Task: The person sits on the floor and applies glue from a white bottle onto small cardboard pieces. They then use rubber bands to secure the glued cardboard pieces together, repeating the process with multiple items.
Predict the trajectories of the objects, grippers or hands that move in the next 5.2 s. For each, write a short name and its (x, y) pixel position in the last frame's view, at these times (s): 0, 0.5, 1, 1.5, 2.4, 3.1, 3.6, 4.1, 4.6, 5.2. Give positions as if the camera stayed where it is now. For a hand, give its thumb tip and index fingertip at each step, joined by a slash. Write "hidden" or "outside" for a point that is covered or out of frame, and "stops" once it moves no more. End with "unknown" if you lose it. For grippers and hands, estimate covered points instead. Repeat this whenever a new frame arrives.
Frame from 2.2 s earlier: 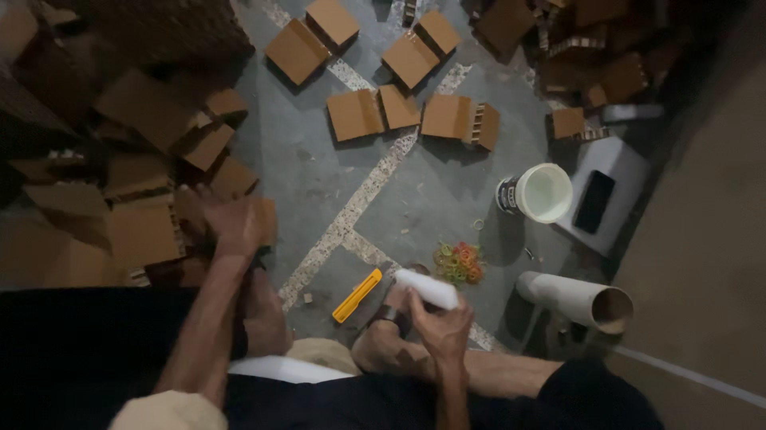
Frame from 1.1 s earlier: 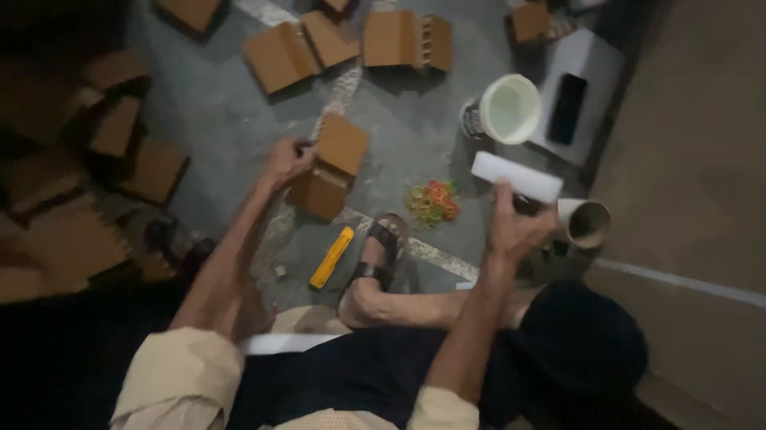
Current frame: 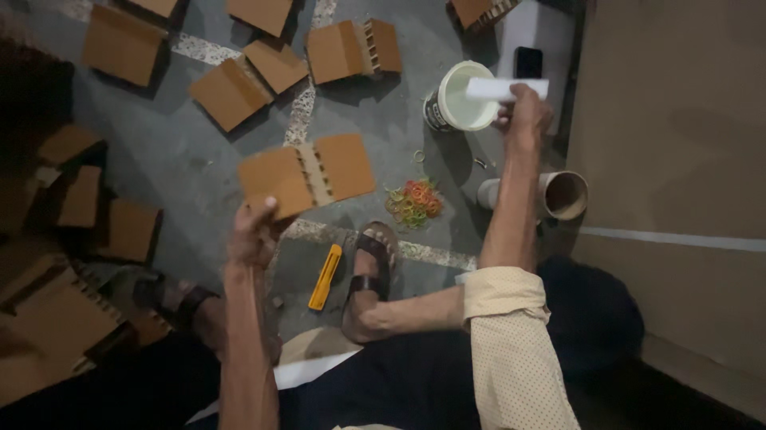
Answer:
white foam glue applicator: (506, 90) (478, 115) (359, 219) (373, 240) (378, 256) (366, 266) (374, 185) (387, 263) (382, 245) (375, 243)
folded honeycomb cardboard piece: (306, 176) (313, 170) (310, 177) (315, 178) (319, 176) (326, 182) (339, 198) (332, 186) (335, 189) (329, 189)
left hand: (267, 200)/(275, 184) (291, 215)/(296, 191) (270, 225)/(275, 194) (273, 231)/(277, 198) (258, 230)/(266, 194) (303, 221)/(312, 206) (324, 230)/(333, 225) (309, 224)/(317, 216) stops
right hand: (517, 87)/(512, 91) (490, 124)/(481, 115) (339, 227)/(357, 215) (346, 242)/(367, 230) (363, 266)/(377, 257) (338, 265)/(359, 244) (348, 196)/(368, 183) (364, 269)/(373, 256) (357, 252)/(372, 239) (354, 252)/(368, 241)

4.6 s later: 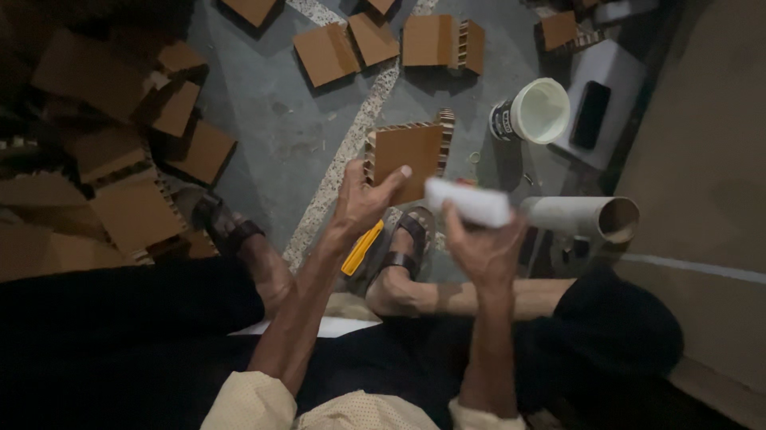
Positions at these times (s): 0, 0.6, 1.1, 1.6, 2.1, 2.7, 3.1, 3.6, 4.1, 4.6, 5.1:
white foam glue applicator: (468, 202) (456, 202) (457, 237) (432, 232) (422, 227) (536, 147) (560, 118) (601, 106) (553, 133) (449, 164) (457, 153)
folded honeycomb cardboard piece: (410, 158) (402, 158) (404, 140) stops
folded honeycomb cardboard piece: (115, 86) (115, 86) (115, 86) (115, 86) (163, 104) (212, 90) (337, 86) (342, 106) (375, 128) (359, 143) (365, 159)
folded honeycomb cardboard piece: (175, 61) (175, 61) (175, 61) (175, 61) (155, 62) (142, 35) (240, 96) stops
left hand: (405, 170)/(407, 168) (399, 170)/(401, 166) (294, 147)/(269, 147) (192, 124)/(200, 121) (222, 128)/(221, 138) (251, 149)/(227, 143) (250, 134)/(275, 119) (284, 152)/(297, 127) (327, 171)/(332, 164) (354, 177)/(363, 142) (355, 187)/(364, 150)
right hand: (445, 201)/(457, 196) (436, 205)/(447, 201) (437, 241)/(447, 238) (415, 237)/(428, 234) (405, 231)/(416, 226) (517, 150)/(536, 147) (559, 122)/(567, 121) (597, 109)/(593, 116) (557, 141)/(551, 130) (422, 163)/(441, 156) (434, 161)/(444, 153)

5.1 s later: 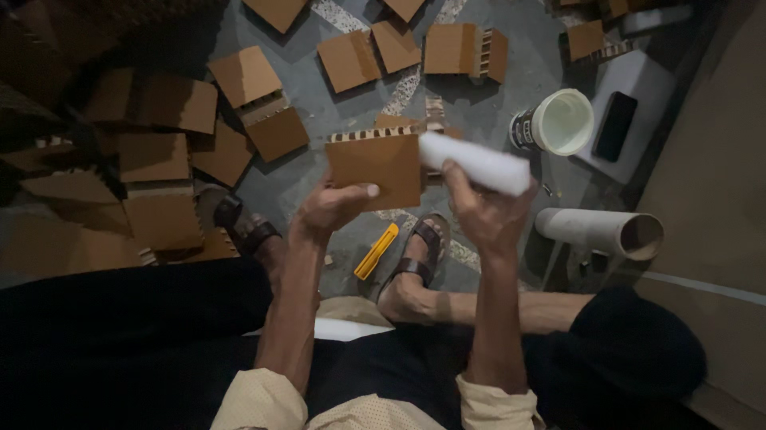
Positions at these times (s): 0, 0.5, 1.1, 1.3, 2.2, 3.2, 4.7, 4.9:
white foam glue applicator: (474, 162) (489, 230) (475, 207) (488, 161) (497, 145) (440, 225) (605, 116) (567, 117)
folded honeycomb cardboard piece: (383, 167) (384, 149) (416, 155) (414, 162) (413, 159) (388, 152) (350, 113) (350, 113)
folded honeycomb cardboard piece: (259, 103) (259, 103) (259, 103) (259, 103) (259, 103) (259, 103) hidden (237, 48)
left hand: (369, 191)/(380, 155) (367, 177)/(378, 149) (415, 182)/(420, 168) (416, 186)/(400, 165) (411, 182)/(405, 164) (388, 164)/(390, 151) (277, 107)/(247, 81) (283, 116)/(264, 89)
right hand: (451, 170)/(461, 162) (459, 228)/(470, 223) (451, 199)/(483, 196) (462, 164)/(475, 161) (464, 160)/(484, 152) (422, 228)/(435, 219) (591, 121)/(602, 123) (559, 125)/(573, 123)

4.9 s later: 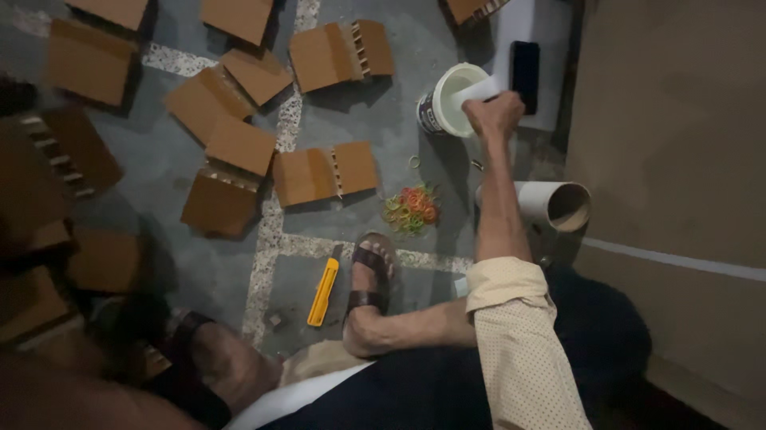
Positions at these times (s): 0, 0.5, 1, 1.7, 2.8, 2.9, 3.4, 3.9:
white foam glue applicator: (478, 92) (516, 91) (469, 135) (329, 199) (361, 301) (348, 293) (345, 198) (355, 277)
folded honeycomb cardboard piece: (48, 167) (181, 178) (247, 190) (263, 222) (255, 216) (269, 207) (291, 218) (290, 201)
left hand: (120, 226)/(105, 194) (153, 244)/(156, 198) (213, 249)/(217, 228) (257, 268)/(254, 224) (243, 271)/(250, 225) (258, 264)/(265, 224) (282, 264)/(281, 225) (276, 256)/(271, 221)
right hand: (470, 103)/(486, 96) (510, 96)/(510, 99) (476, 146)/(463, 132) (306, 211)/(325, 198) (328, 305)/(348, 285) (318, 298)/(340, 279) (312, 216)/(344, 200) (334, 281)/(346, 270)

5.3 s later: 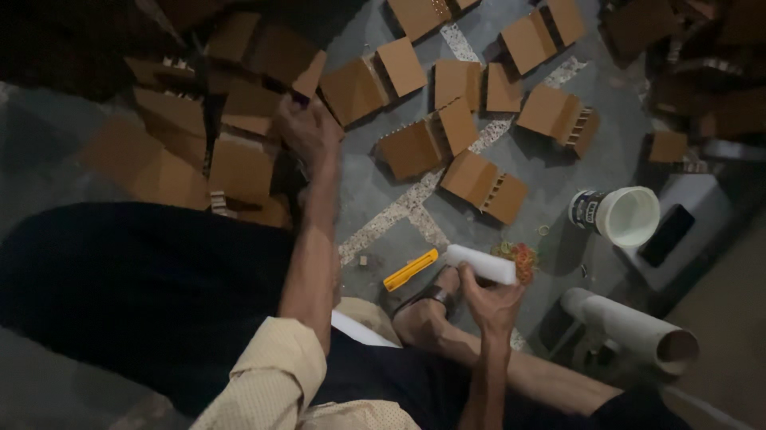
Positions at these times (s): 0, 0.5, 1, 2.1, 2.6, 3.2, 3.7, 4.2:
white foam glue applicator: (481, 264) (480, 263) (682, 245) (645, 232) (586, 262) (617, 217) (556, 278) (600, 290)
folded honeycomb cardboard piece: (269, 54) (284, 48) hidden (485, 188) (512, 191) (508, 219) (496, 204) (509, 202)
left hand: (324, 108)/(285, 118) (310, 42)/(270, 42) unknown
right hand: (465, 265)/(478, 262) (464, 266)/(475, 265) (660, 239)/(673, 241) (658, 229)/(650, 230) (572, 265)/(601, 262) (587, 212)/(613, 221) (528, 279)/(543, 274) (577, 285)/(601, 285)

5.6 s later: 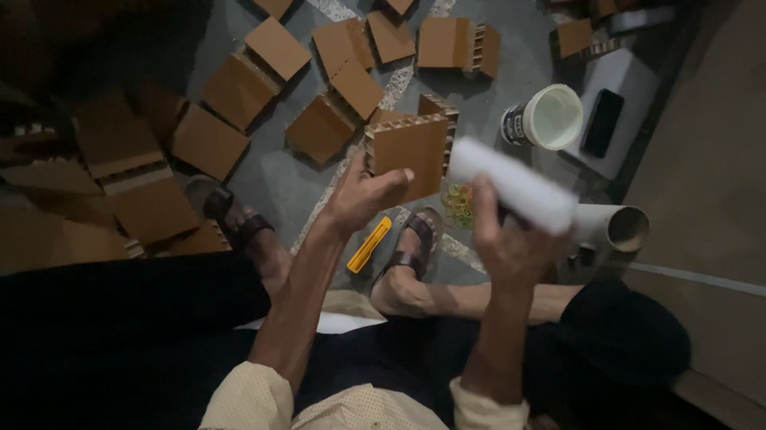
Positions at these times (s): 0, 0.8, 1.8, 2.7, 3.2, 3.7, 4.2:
white foam glue applicator: (512, 184) (478, 170) (498, 186) (556, 141) (538, 163) (545, 134) (553, 108)
folded honeycomb cardboard piece: (410, 150) (406, 151) (356, 187) stops
left hand: (409, 174)/(411, 147) (402, 171)/(397, 144) (276, 158)/(246, 164) (324, 157)/(305, 151) (318, 177)/(296, 176) (335, 121)/(306, 116) (323, 128)/(299, 125)
right hand: (474, 179)/(510, 172) (449, 176)/(461, 171) (483, 182)/(497, 180) (548, 145)/(559, 134) (530, 163)/(542, 160) (533, 130)/(541, 125) (550, 91)/(555, 82)

